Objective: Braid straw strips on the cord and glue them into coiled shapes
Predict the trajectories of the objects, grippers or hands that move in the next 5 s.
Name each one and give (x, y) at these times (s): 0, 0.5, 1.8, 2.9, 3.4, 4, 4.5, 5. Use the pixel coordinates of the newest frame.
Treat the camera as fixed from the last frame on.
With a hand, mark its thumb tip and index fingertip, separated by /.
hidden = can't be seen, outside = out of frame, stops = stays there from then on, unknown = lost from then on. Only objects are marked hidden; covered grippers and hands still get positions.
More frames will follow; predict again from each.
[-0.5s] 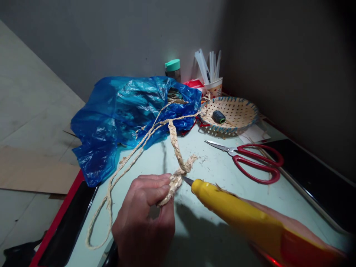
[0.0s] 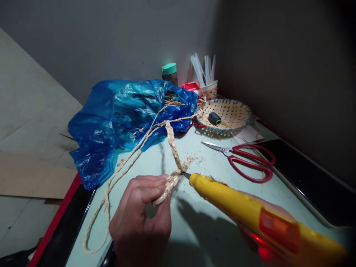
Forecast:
braided straw coil on cord: (171, 183) (160, 170) (180, 198) (182, 198) (180, 197) (182, 200) (183, 206) (185, 204)
left hand: (169, 187)/(167, 195) (163, 170)/(151, 172) (174, 174)/(180, 169) (183, 179)/(185, 170) (178, 175)/(185, 172) (183, 178)/(192, 174) (183, 180)/(189, 173) (185, 180)/(196, 176)

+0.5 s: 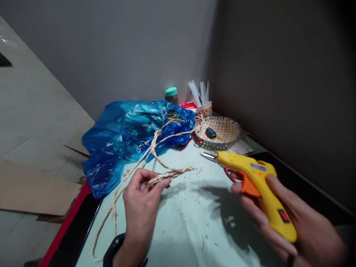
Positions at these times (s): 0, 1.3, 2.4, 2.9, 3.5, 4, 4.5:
braided straw coil on cord: (166, 177) (183, 200) (184, 201) (182, 199) (185, 202) (185, 207) (187, 204)
left hand: (169, 177)/(158, 179) (178, 180)/(182, 176) (185, 185)/(186, 178) (180, 182)/(186, 179) (184, 184)/(192, 181) (185, 186)/(189, 180) (187, 185)/(196, 182)

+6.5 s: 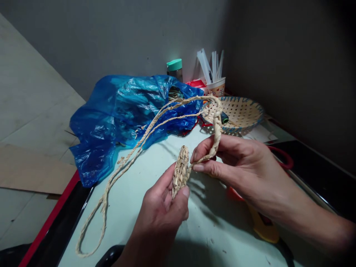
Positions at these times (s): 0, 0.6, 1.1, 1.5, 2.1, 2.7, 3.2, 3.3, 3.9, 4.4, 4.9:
braided straw coil on cord: (181, 171) (183, 171) (183, 172) (183, 173) (181, 175) (180, 175) (183, 176) (184, 174) (192, 182) (186, 178) (195, 161)
left hand: (195, 181)/(188, 160) (194, 180)/(189, 163) (193, 181)/(190, 164) (193, 178)/(190, 166) (187, 181)/(185, 164) (186, 179)/(188, 163) (197, 188)/(184, 156) (197, 192)/(178, 155) (161, 167)/(164, 169) (192, 182)/(192, 174) (192, 184)/(194, 182)
right hand: (194, 163)/(198, 165) (194, 161)/(199, 164) (195, 162)/(196, 163) (192, 164)/(194, 163) (194, 167)/(200, 157) (193, 164)/(192, 146) (196, 159)/(195, 143) (198, 157)/(197, 141) (207, 164)/(199, 141) (194, 178)/(188, 152) (210, 148)/(206, 125)

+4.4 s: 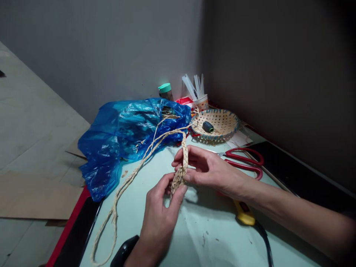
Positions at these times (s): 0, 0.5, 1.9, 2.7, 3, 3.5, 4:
braided straw coil on cord: (179, 180) (184, 166) (189, 197) (175, 191) (167, 186) (167, 179) (170, 181)
left hand: (184, 183)/(185, 178) (185, 186)/(188, 184) (186, 186)/(176, 173) (172, 181)/(167, 169) (162, 177)/(160, 164) (168, 177)/(161, 166) (173, 178)/(162, 168)
right hand: (183, 178)/(178, 160) (191, 156)/(188, 140) (182, 180)/(179, 175) (196, 141)/(199, 149) (184, 161)/(196, 176) (172, 209)/(197, 214) (192, 229)/(171, 224)

